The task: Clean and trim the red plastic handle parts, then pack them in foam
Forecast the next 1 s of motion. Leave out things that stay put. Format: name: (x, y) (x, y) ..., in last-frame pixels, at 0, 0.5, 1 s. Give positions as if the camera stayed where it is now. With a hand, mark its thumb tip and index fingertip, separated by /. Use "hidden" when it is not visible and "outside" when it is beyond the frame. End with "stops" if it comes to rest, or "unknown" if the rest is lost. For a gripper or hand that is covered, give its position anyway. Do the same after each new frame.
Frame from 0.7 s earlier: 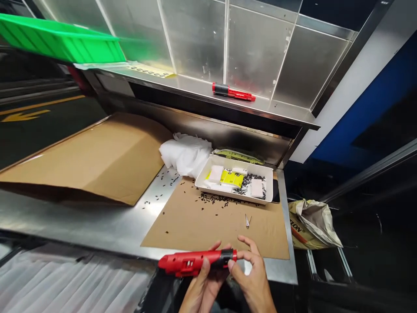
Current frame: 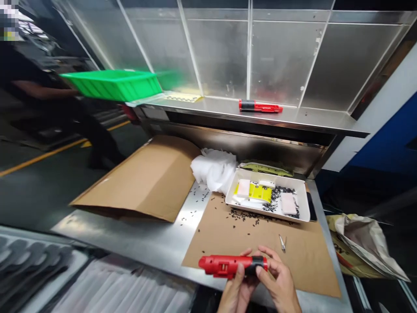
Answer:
red and black plastic handle: (233, 266) (233, 259) (230, 228)
left hand: (237, 263)/(246, 252) (248, 256)/(252, 247) (230, 227)/(237, 220)
right hand: (256, 267)/(250, 266) (254, 252)/(250, 247) (267, 241)/(259, 243)

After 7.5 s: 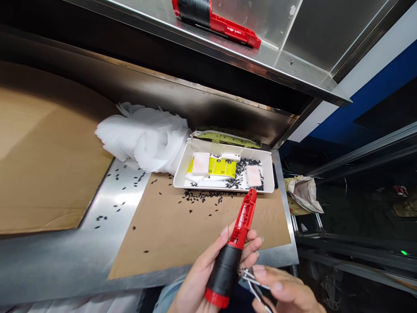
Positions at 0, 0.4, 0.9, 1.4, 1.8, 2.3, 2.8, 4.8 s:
red and black plastic handle: (233, 248) (202, 242) (226, 239) (244, 237) (258, 233) (261, 229) (257, 232) (251, 226)
small metal clipper: hidden (256, 214) (242, 205) stops
pinkish white sponge block: (253, 176) (253, 176) (251, 171) (272, 226) (272, 226) (270, 234) (279, 218) (265, 219)
left hand: (236, 230)/(245, 228) (204, 249)/(198, 226) unknown

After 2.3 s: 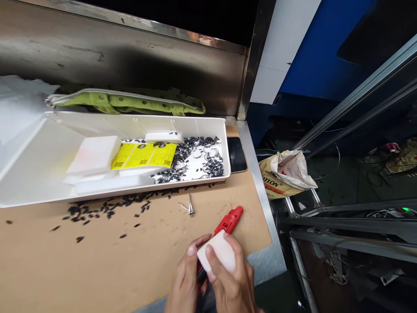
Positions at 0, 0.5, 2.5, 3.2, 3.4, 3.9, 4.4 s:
red and black plastic handle: (218, 239) (211, 245) (199, 238) (206, 232) (208, 231) (206, 240) (210, 241)
pinkish white sponge block: (217, 254) (233, 221) (204, 229) (231, 211) (232, 211) (208, 238) (218, 242)
left hand: (196, 240)/(210, 238) (192, 236)/(208, 237) (192, 223)/(203, 237) (191, 224)/(204, 224) (189, 228)/(203, 223) (197, 257)/(202, 225) (196, 245)/(206, 226)
right hand: (218, 261)/(209, 240) (232, 237)/(223, 217) (210, 237)/(202, 218) (234, 229)/(226, 212) (235, 228)/(226, 213) (220, 243)/(210, 224) (225, 236)/(222, 215)

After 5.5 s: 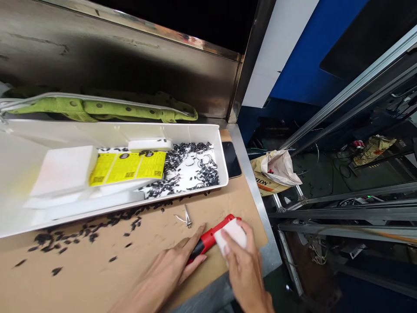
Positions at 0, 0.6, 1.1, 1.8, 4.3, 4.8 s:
red and black plastic handle: (208, 240) (211, 236) (203, 244) (201, 238) (365, 299) (374, 302)
pinkish white sponge block: (231, 237) (242, 213) (219, 239) (228, 208) (219, 175) (219, 175)
left hand: (199, 251)/(205, 227) (204, 247)/(205, 226) (196, 229)/(207, 233) (189, 224)/(206, 240) outside/(348, 290) outside/(354, 285)
right hand: (228, 250)/(220, 233) (236, 231)/(229, 215) (222, 237)/(214, 218) (218, 231)/(214, 211) unknown

